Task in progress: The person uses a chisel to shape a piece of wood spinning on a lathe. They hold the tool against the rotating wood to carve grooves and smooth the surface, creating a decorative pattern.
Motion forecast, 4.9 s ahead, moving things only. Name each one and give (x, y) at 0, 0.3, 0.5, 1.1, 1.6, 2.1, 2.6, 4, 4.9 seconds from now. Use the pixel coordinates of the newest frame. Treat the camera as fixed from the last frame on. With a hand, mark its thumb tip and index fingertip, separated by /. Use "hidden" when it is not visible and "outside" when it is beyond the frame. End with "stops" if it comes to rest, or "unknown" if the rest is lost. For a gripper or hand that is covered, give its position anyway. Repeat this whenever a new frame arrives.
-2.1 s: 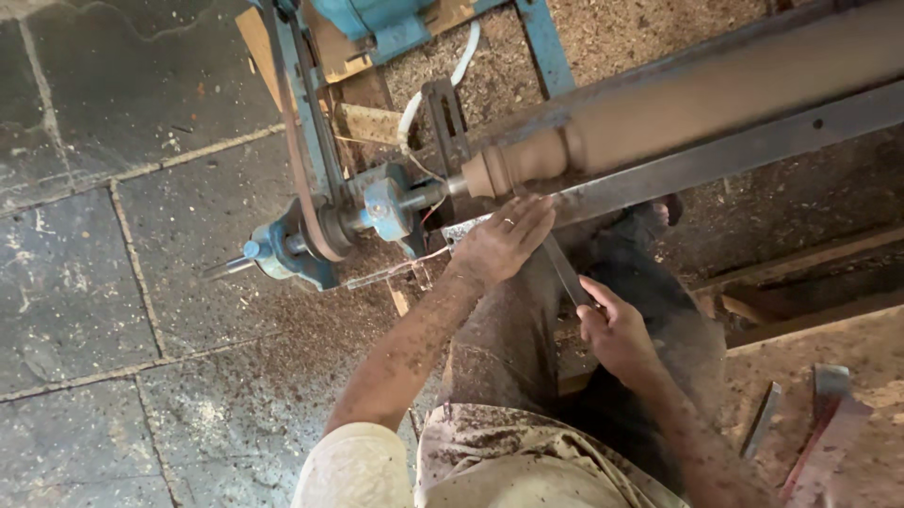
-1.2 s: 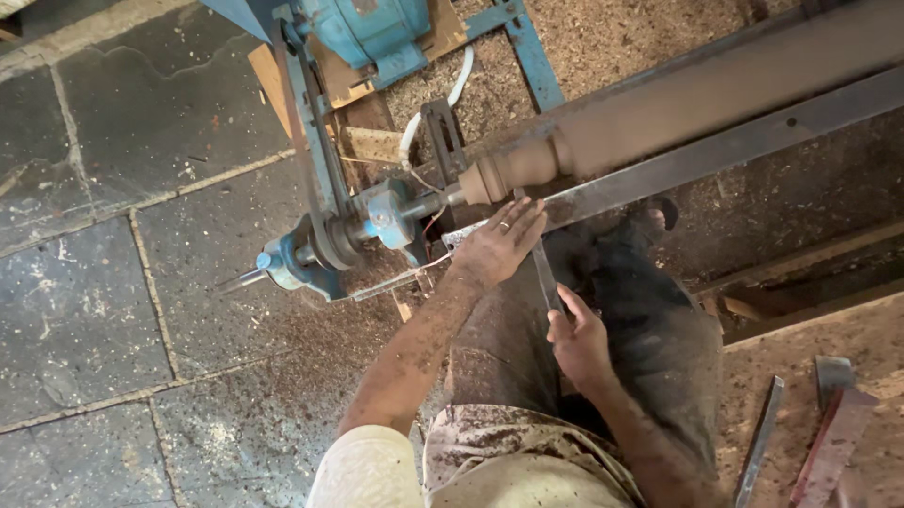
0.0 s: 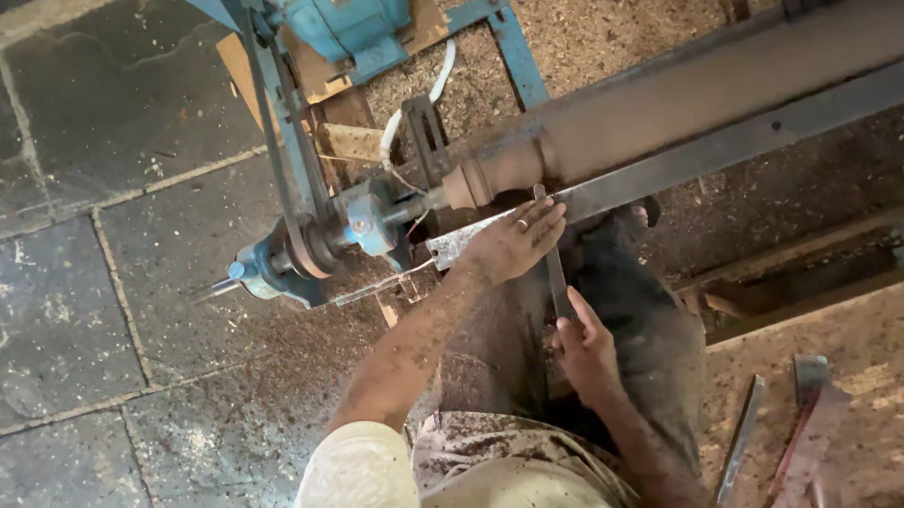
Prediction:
round-nosed flat steel chisel: (557, 279) (564, 273) (570, 272) (554, 277) (566, 273) (572, 269) stops
right hand: (561, 324)/(566, 293) (574, 321)/(577, 288) (587, 317)/(586, 283) (555, 320)/(559, 292) (578, 321)/(582, 287) (591, 317)/(591, 282) (603, 312)/(599, 276) (589, 317)/(588, 283) (598, 310)/(594, 273)

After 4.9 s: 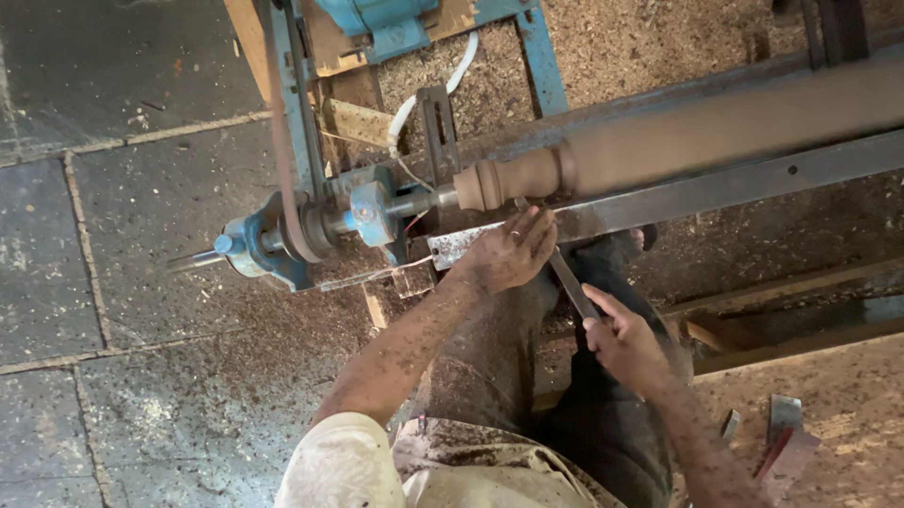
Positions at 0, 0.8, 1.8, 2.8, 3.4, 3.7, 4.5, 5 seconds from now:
round-nosed flat steel chisel: (571, 282) (582, 272) (542, 293) (532, 297) (533, 294) (519, 295) stops
left hand: (539, 250)/(548, 224) (537, 247)/(547, 220) (514, 258)/(532, 241) (508, 256)/(518, 239) stops
right hand: (587, 327)/(587, 289) (605, 308)/(595, 276) (550, 339)/(555, 305) (539, 338)/(546, 303) (543, 340)/(548, 304) (520, 342)/(531, 308) (529, 339)/(535, 305) (531, 336)/(537, 301)

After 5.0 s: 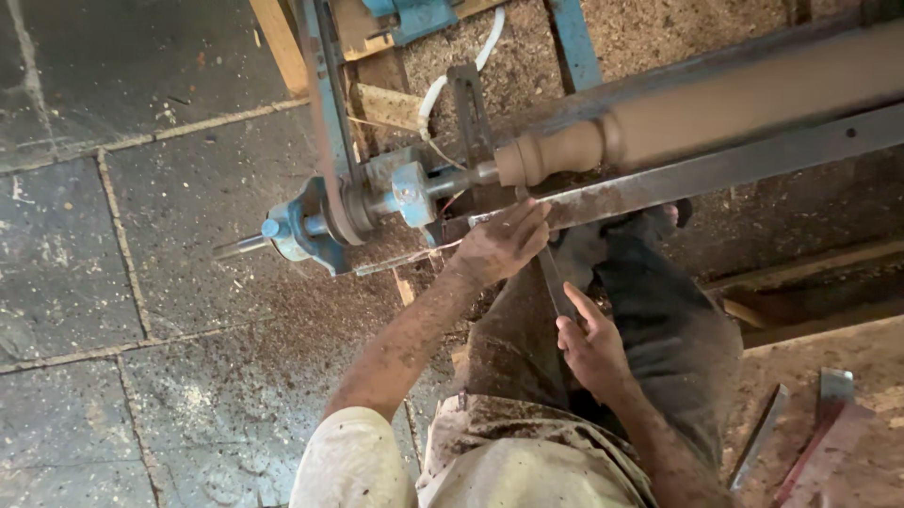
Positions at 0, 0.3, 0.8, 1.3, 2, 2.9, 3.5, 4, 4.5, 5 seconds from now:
round-nosed flat steel chisel: (552, 278) (552, 276) (558, 276) (562, 271) (563, 269) (712, 337) hidden hidden hidden hidden
narrow angled-tip steel chisel: (759, 437) (759, 437) (759, 437) (759, 437) (759, 437) (759, 437) (784, 453) (711, 336) (613, 269) (608, 275)
left hand: (536, 239)/(538, 225) (535, 238)/(538, 225) (541, 236)/(538, 221) (530, 237)/(536, 218) (526, 242)/(532, 219) (476, 353)/(462, 301) (530, 325)/(514, 286) (606, 291)/(597, 241) (552, 285)/(580, 258) (538, 275)/(575, 245)
right hand: (559, 321)/(564, 285) (560, 320)/(565, 285) (569, 317)/(571, 281) (576, 310)/(574, 274) (585, 313)/(580, 276) (699, 401)/(716, 378) (731, 452)/(741, 451) (677, 382)/(666, 389) (597, 319)/(600, 308) (587, 307)/(585, 286)

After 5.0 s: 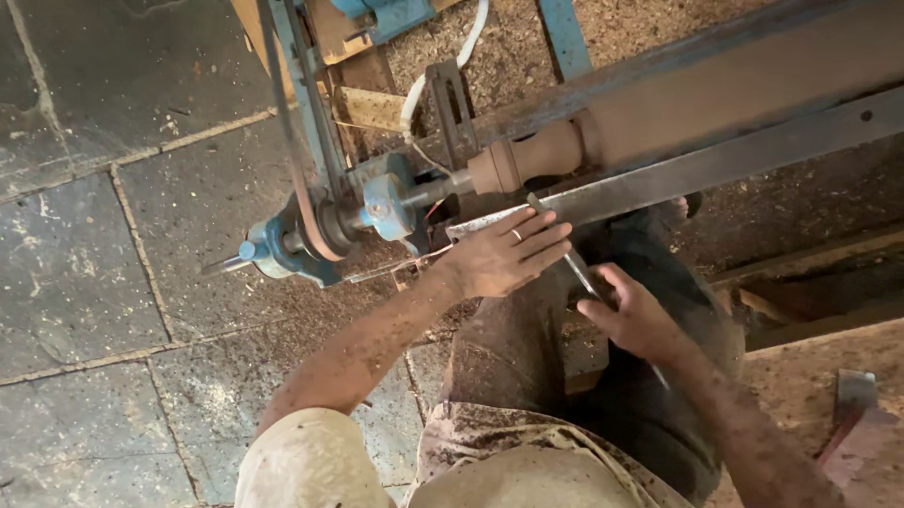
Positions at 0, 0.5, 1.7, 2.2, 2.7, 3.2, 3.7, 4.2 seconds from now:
narrow angled-tip steel chisel: (582, 275) (575, 251) (576, 242) (581, 246) (577, 235) (572, 230) (565, 236) (547, 246)
left hand: (533, 269)/(567, 239) (538, 275)/(563, 229) (538, 272)/(559, 223) (534, 271)/(564, 226) (539, 272)/(559, 221) (539, 271)/(558, 222) (543, 268)/(555, 223) (546, 266)/(546, 228)
right hand: (586, 299)/(586, 278) (594, 272)/(579, 253) (587, 270)/(575, 250) (590, 266)/(580, 258) (586, 260)/(577, 236) (584, 262)/(576, 240) (580, 266)/(574, 241) (565, 274)/(564, 247)

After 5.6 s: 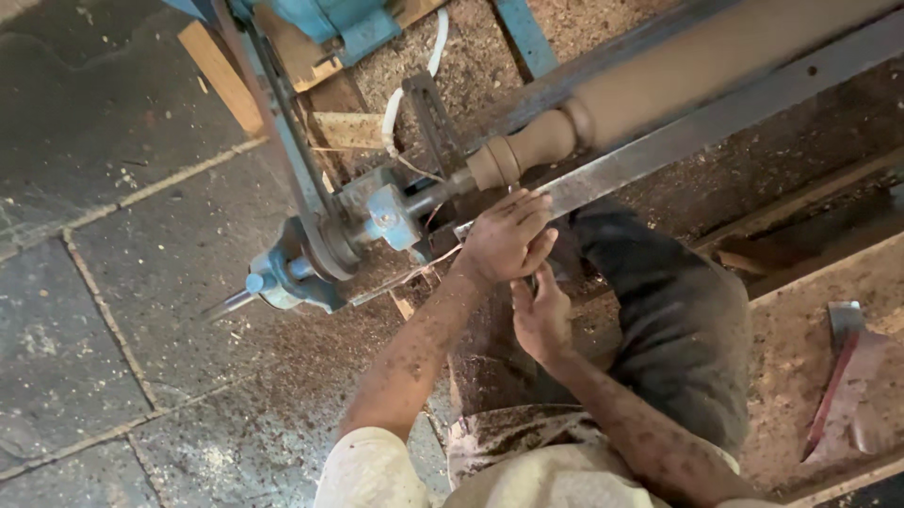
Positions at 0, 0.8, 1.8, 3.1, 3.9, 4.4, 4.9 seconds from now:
narrow angled-tip steel chisel: (533, 279) (536, 273) (528, 274) (547, 258) (574, 246) (584, 234) (594, 228)
left hand: (552, 233)/(547, 214) (532, 238)/(543, 214) (530, 239)/(543, 206) (535, 229)/(545, 202) (537, 234)/(557, 198) stops
right hand: (514, 279)/(526, 258) (531, 291)/(539, 257) (522, 283)/(531, 252) (547, 277)/(544, 247) (581, 265)/(569, 238) (599, 255)/(584, 228) (610, 245)/(592, 222)

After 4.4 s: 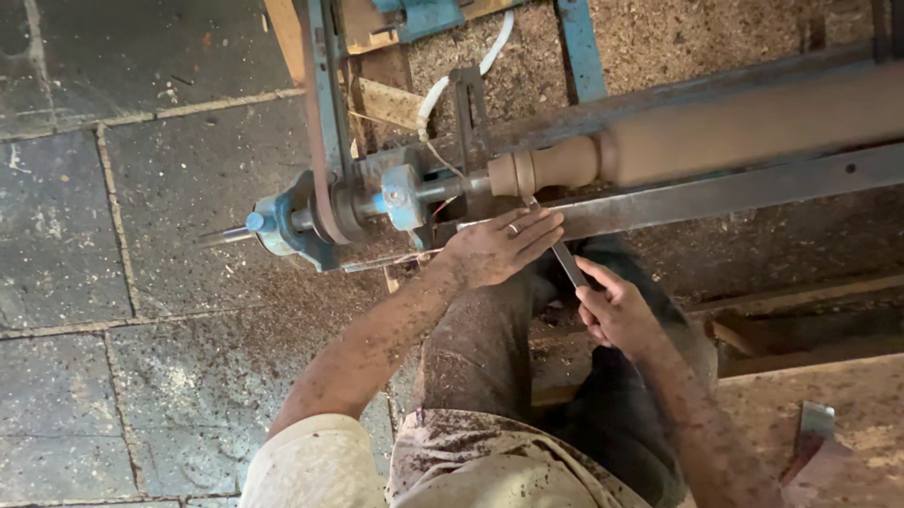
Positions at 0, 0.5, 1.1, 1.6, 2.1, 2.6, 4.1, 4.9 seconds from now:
narrow angled-tip steel chisel: (571, 268) (582, 265) (576, 265) (573, 262) (572, 263) (525, 292) (512, 291) (703, 318)
left hand: (523, 259)/(557, 226) (523, 260)/(560, 228) (530, 257)/(559, 221) (529, 256)/(556, 220) (528, 257)/(554, 221) (522, 265)/(536, 242) (518, 258)/(530, 233) (633, 345)/(636, 309)
right hand: (580, 293)/(575, 262) (594, 286)/(585, 258) (584, 288)/(579, 259) (580, 288)/(574, 259) (577, 288)/(575, 260) (527, 300)/(517, 282) (502, 308)/(518, 277) (677, 359)/(681, 332)

